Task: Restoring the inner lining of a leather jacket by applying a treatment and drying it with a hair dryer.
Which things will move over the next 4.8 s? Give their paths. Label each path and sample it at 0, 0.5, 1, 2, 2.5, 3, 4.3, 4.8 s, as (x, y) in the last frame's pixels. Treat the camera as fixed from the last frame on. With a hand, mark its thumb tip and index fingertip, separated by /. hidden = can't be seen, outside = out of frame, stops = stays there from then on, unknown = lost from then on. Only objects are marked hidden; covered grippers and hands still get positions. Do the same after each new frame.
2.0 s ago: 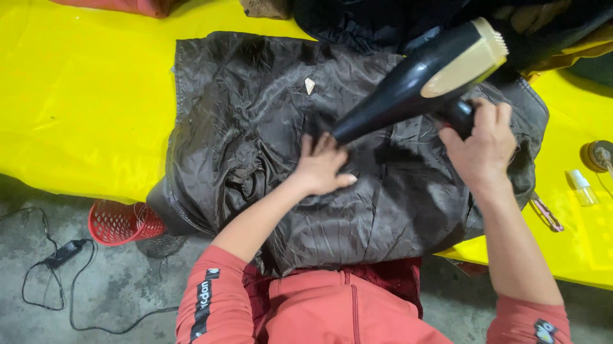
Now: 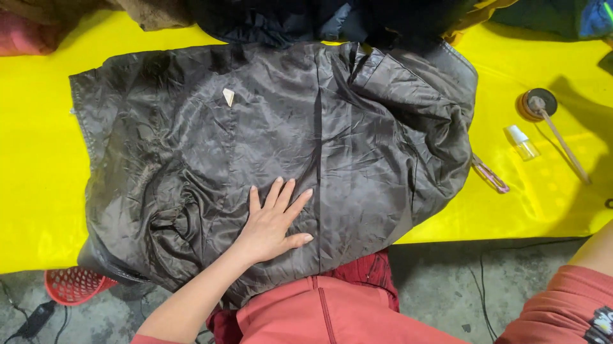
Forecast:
dark leather jacket with gray-brown lining: (278, 167) (278, 167) (278, 167) (288, 174) (290, 145) (294, 147) (297, 147) (297, 139)
left hand: (310, 236)/(309, 190) (311, 240)/(310, 195) (213, 177)/(192, 153) (74, 112)/(61, 136) (135, 84)/(108, 71) (274, 191)/(274, 155) (278, 179)/(275, 141) (274, 176)/(275, 141)

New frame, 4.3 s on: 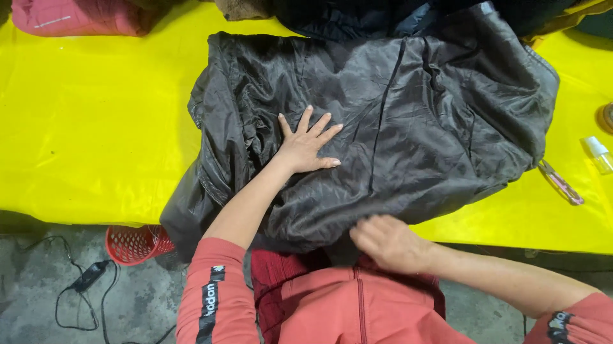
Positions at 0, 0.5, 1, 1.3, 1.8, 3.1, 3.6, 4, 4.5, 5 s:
dark leather jacket with gray-brown lining: (359, 134) (360, 128) (361, 141) (361, 145) (357, 148) (342, 150) (348, 140) stops
small clear spray bottle with white cap: (600, 155) (600, 155) (600, 155) (600, 155) (600, 155) (600, 155) (597, 151) (555, 164) stops
wooden applicator stick with padded tip: outside outside outside outside outside outside outside outside (605, 125) outside
left hand: (338, 163)/(338, 127) (333, 160)/(337, 127) (337, 164)/(337, 128) (334, 155)/(328, 114) (308, 155)/(280, 110) (307, 169)/(272, 121) (309, 165)/(274, 120) (304, 162)/(271, 118) (296, 165)/(264, 121) (302, 163)/(283, 121)
right hand: (359, 244)/(352, 228) (352, 189)/(347, 184) (392, 242)/(390, 238) (339, 154)/(344, 123) (318, 138)/(322, 106) (455, 116)/(451, 95) (586, 157)/(596, 147) (609, 136)/outside (601, 138)/(597, 106) outside/(604, 70)

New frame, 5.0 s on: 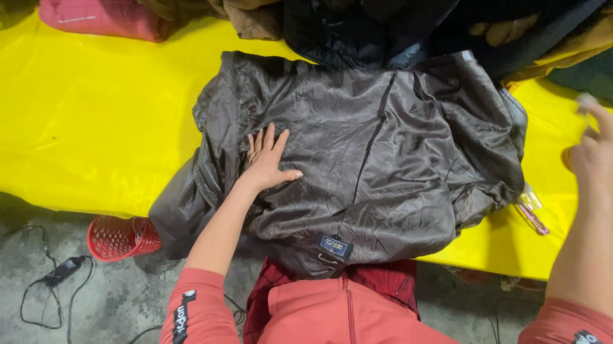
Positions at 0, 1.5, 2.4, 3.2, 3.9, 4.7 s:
wooden applicator stick with padded tip: (596, 115) (382, 168) (351, 170) (350, 139) (350, 127) (316, 137)
left hand: (299, 173)/(285, 132) (369, 226)/(370, 198) (367, 232)/(366, 203) (368, 230)/(364, 206) (322, 211)/(316, 184) (321, 214)/(319, 185)
right hand: (585, 137)/(573, 117) (380, 168)/(367, 164) (350, 176)/(333, 171) (342, 139)/(332, 130) (347, 129)/(341, 116) (308, 143)/(299, 137)

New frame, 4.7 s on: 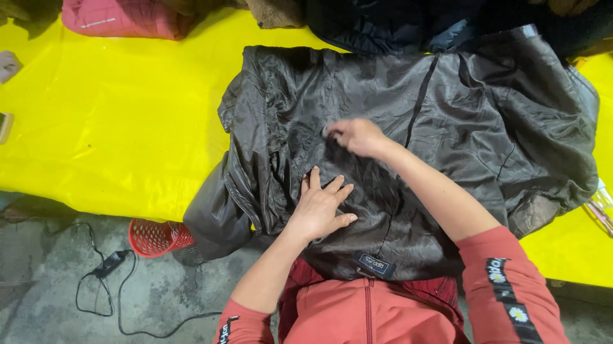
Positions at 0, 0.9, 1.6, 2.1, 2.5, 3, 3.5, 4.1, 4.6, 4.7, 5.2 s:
wooden applicator stick with padded tip: (345, 138) (326, 133) (319, 121) (371, 111) (369, 131) (401, 130) (403, 140) (370, 142) (330, 162) (325, 159) (342, 154)
right hand: (335, 142)/(325, 136) (320, 134)/(312, 128) (315, 127)/(306, 119) (370, 117)/(357, 111) (369, 136)/(355, 132) (398, 140)/(383, 131) (398, 148)/(382, 138) (361, 145)/(351, 140) (320, 162)/(307, 159) (317, 158)/(304, 154) (331, 158)/(315, 157)

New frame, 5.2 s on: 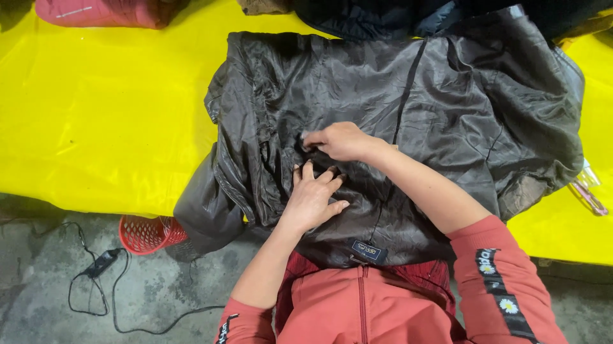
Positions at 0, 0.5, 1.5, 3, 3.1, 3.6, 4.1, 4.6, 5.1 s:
small clear spray bottle with white cap: (589, 173) (589, 173) (589, 173) (589, 173) (589, 173) (589, 173) (589, 173) (589, 156) (453, 84)
wooden applicator stick with padded tip: (333, 141) (384, 130) (413, 102) (412, 154) (421, 171) outside outside outside outside
right hand: (322, 146)/(307, 145) (365, 132)/(354, 131) (401, 107)/(389, 100) (377, 150)/(367, 147) (377, 166)/(364, 163) outside outside (591, 163)/(589, 158) (441, 101)/(438, 67)

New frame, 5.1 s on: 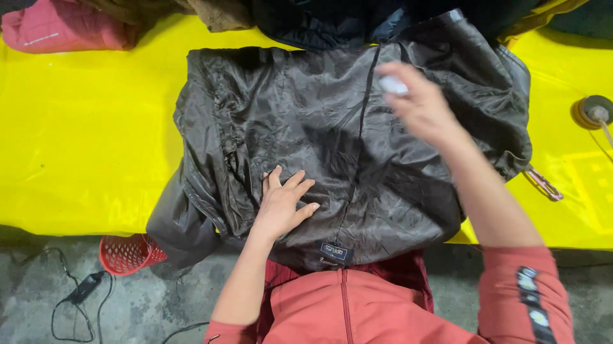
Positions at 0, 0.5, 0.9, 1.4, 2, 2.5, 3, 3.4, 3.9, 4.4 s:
small clear spray bottle with white cap: (393, 86) (366, 106) (365, 109) (367, 112) (376, 102) (356, 101) (325, 115) (326, 118) (299, 144) (289, 135)
left hand: (315, 206)/(311, 183) (315, 209)/(311, 185) (315, 209)/(311, 185) (348, 185)/(344, 152) (359, 154)/(351, 130) (295, 165)/(279, 124) (294, 168)/(280, 124) (297, 166)/(277, 123) (295, 167)/(269, 118) (258, 144)/(241, 106)
right hand: (390, 102)/(383, 71) (358, 112)/(354, 94) (357, 113)/(352, 98) (361, 117)/(363, 100) (368, 108)/(371, 94) (350, 115)/(346, 90) (325, 118)/(316, 100) (323, 130)/(315, 111) (298, 152)/(286, 135) (292, 140)/(277, 123)

